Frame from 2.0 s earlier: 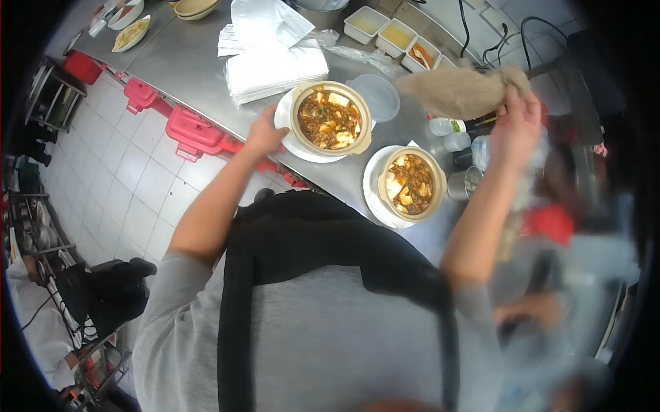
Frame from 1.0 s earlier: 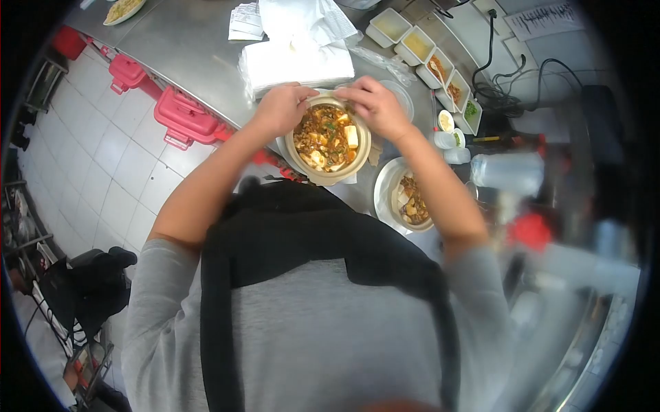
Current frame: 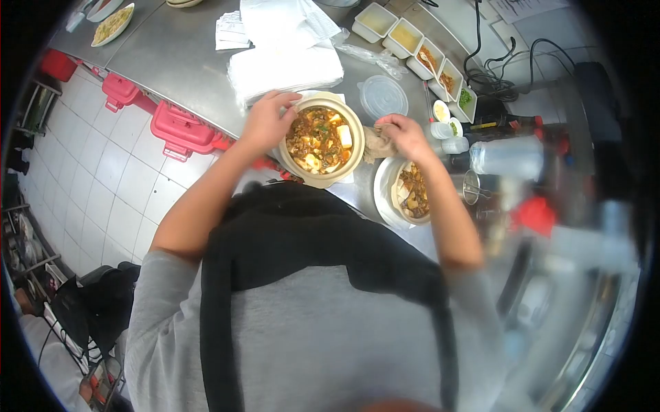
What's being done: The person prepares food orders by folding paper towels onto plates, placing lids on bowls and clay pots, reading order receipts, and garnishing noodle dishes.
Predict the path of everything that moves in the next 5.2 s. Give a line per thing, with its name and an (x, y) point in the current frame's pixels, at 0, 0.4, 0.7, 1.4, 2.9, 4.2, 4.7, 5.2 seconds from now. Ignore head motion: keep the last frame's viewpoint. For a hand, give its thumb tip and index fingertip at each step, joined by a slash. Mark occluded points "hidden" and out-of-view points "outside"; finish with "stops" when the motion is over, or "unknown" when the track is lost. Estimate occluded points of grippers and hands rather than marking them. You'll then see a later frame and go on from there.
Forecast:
beige wiping cloth: (377, 143) (375, 139) hidden hidden (392, 144) stops
clay pot of tofu stew: (320, 140) (320, 139) (335, 131) (344, 128) stops
white round plate: (316, 139) (311, 135) (326, 127) (336, 127) stops
beige clay pot lid: outside outside outside outside (196, 125) (201, 132) (186, 119) (147, 128)
beige clay pot lid: (184, 2) (184, 2) (184, 2) outside (209, 130) (217, 135) (206, 124) (172, 128)
left hand: (293, 109)/(296, 98) (290, 151)/(274, 118) (300, 133)/(278, 103) outside (194, 151)/(197, 137) (192, 152)/(204, 142) (178, 135)/(194, 125) (140, 145)/(153, 133)
right hand: (385, 131)/(379, 126) (376, 141)/(378, 134) (389, 130)/(398, 106) (290, 94)/(295, 78) (442, 115)/(441, 109) (445, 172)/(443, 167) (438, 176)/(438, 170) (396, 113)/(401, 104)

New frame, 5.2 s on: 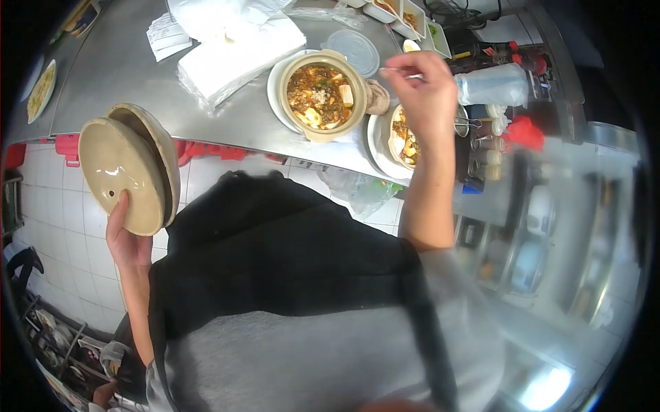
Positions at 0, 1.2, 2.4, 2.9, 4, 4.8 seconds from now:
beige clay pot lid: (120, 177) (320, 142) (434, 133) (401, 134) (409, 132) (408, 134)
beige clay pot lid: (145, 163) (353, 114) (196, 89) (145, 111) (330, 91) (324, 92)
left hand: (120, 197)/(128, 177) (320, 110)/(349, 87) (151, 107)/(173, 98) (121, 169)/(129, 163) (357, 91)/(360, 71) (327, 70)/(327, 36)
right hand: (388, 72)/(392, 63) (351, 106)/(317, 94) (471, 134)/(476, 134) (420, 126)/(428, 121) (428, 126)/(436, 119) (384, 95)/(381, 90)

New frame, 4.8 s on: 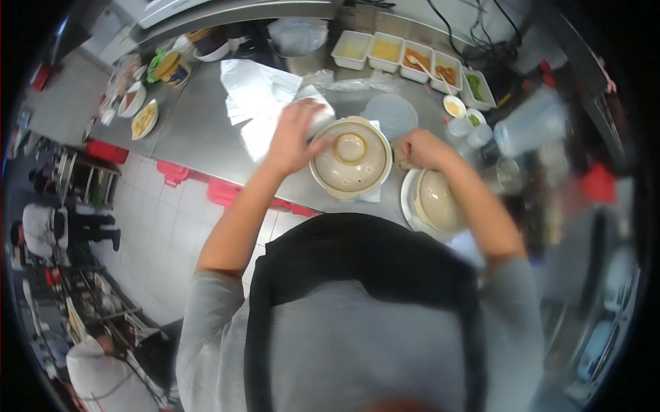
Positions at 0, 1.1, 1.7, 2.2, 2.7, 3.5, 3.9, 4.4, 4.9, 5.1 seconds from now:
white square bowl of stew: hidden hidden (534, 396) (534, 396) (534, 396) (552, 243) (550, 242) (557, 289) (528, 295) (433, 222)
right hand: (410, 156)/(407, 152) (366, 141)/(361, 113) (477, 254)/(488, 245) (439, 278)/(454, 265) (449, 285)/(459, 276) (554, 268)/(548, 263) (550, 262)/(547, 258) (549, 311)/(548, 308) (531, 333)/(535, 322) (475, 260)/(474, 242)

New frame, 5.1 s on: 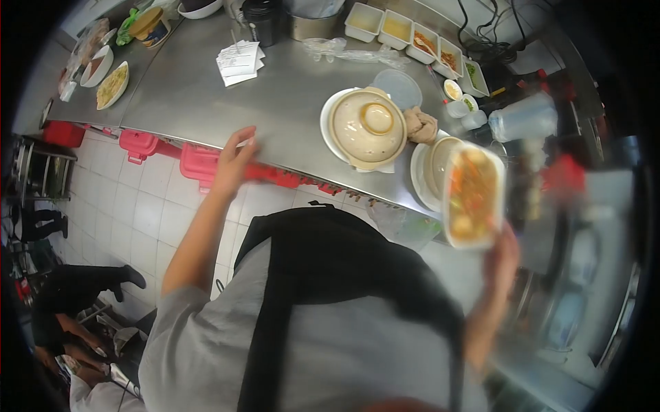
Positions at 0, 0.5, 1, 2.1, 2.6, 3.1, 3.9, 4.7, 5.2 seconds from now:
beige wiping cloth: (420, 125) (420, 125) (420, 125) (328, 57) (277, 92) (280, 96) (281, 100) (291, 103) (284, 103)
white square bowl of stew: (473, 196) (261, 103) (260, 94) (233, 120) (237, 121) (239, 121) (222, 113) (220, 105) (223, 103)
left hand: (251, 139)/(255, 131) (179, 184)/(182, 172) (211, 158)/(211, 148) (199, 113)/(208, 106) (201, 112)/(211, 105) (202, 113)/(211, 105) (190, 132)/(193, 118) (197, 133)/(195, 124) (201, 129)/(197, 121)
right hand: (496, 229)/(491, 214) (289, 115)/(289, 114) (426, 103)/(432, 97) (331, 39)/(335, 34) (247, 80)/(239, 80) (257, 86)/(245, 89) (258, 88)/(248, 85) (267, 85)/(265, 87) (247, 81)/(238, 81)

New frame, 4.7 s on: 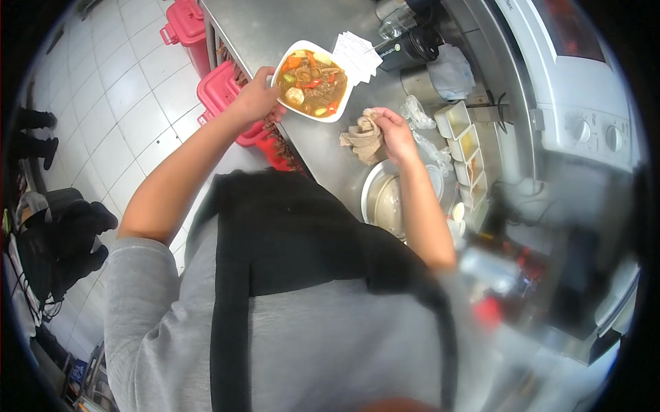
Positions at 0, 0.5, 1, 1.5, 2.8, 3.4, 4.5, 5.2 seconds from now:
beige wiping cloth: (364, 138) (358, 132) (366, 137) (370, 145) (389, 125) stops
white square bowl of stew: (311, 81) (314, 81) (316, 81) (320, 82) (359, 129) stops
pinch of shredded ginger: hidden hidden hidden hidden hidden hidden (411, 117) (357, 136)
left hand: (276, 89)/(276, 74) (283, 90)/(281, 75) (285, 87)/(281, 74) (297, 90)/(287, 74) (256, 177)/(240, 156) (197, 243)/(184, 236) (203, 222)/(195, 212) (325, 151)/(314, 120)
right hand: (371, 114)/(365, 112) (359, 92)/(351, 84) (353, 111)/(347, 102) (351, 143)/(359, 130) (460, 138)/(463, 139) (461, 134)/(465, 133) (429, 123)/(427, 115) (373, 154)/(375, 132)

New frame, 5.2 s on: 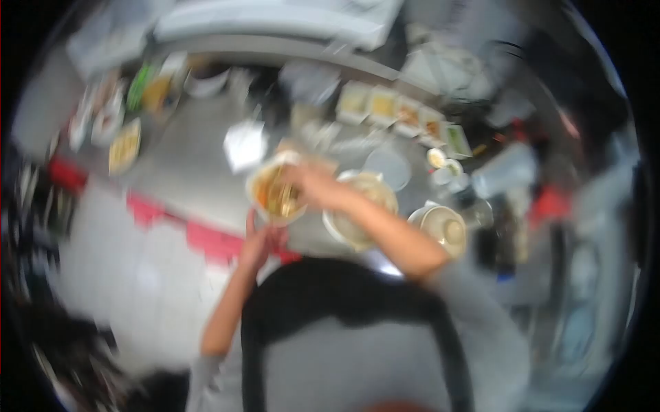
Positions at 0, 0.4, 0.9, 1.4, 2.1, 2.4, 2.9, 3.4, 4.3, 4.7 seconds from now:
white square bowl of stew: (278, 190) (284, 192) (279, 204) (284, 207) (302, 209) (314, 208) (332, 204) (344, 212) stops
left hand: (271, 224)/(253, 209) (275, 220)/(275, 201) (272, 222)/(266, 204) (270, 218)/(265, 208) (267, 219)/(261, 209) (265, 222)/(263, 214) (264, 216)/(260, 210) (258, 236)/(254, 229) (419, 303)/(403, 271) (503, 269)/(512, 248)
right hand: (296, 198)/(283, 184) (311, 273)/(311, 251) (348, 347)/(353, 342) (371, 367)/(372, 364) (480, 270)/(484, 266) (471, 265)/(476, 262) (469, 265)/(473, 262) (599, 160)/(608, 145) (565, 134)/(578, 112) (528, 319)/(524, 303)

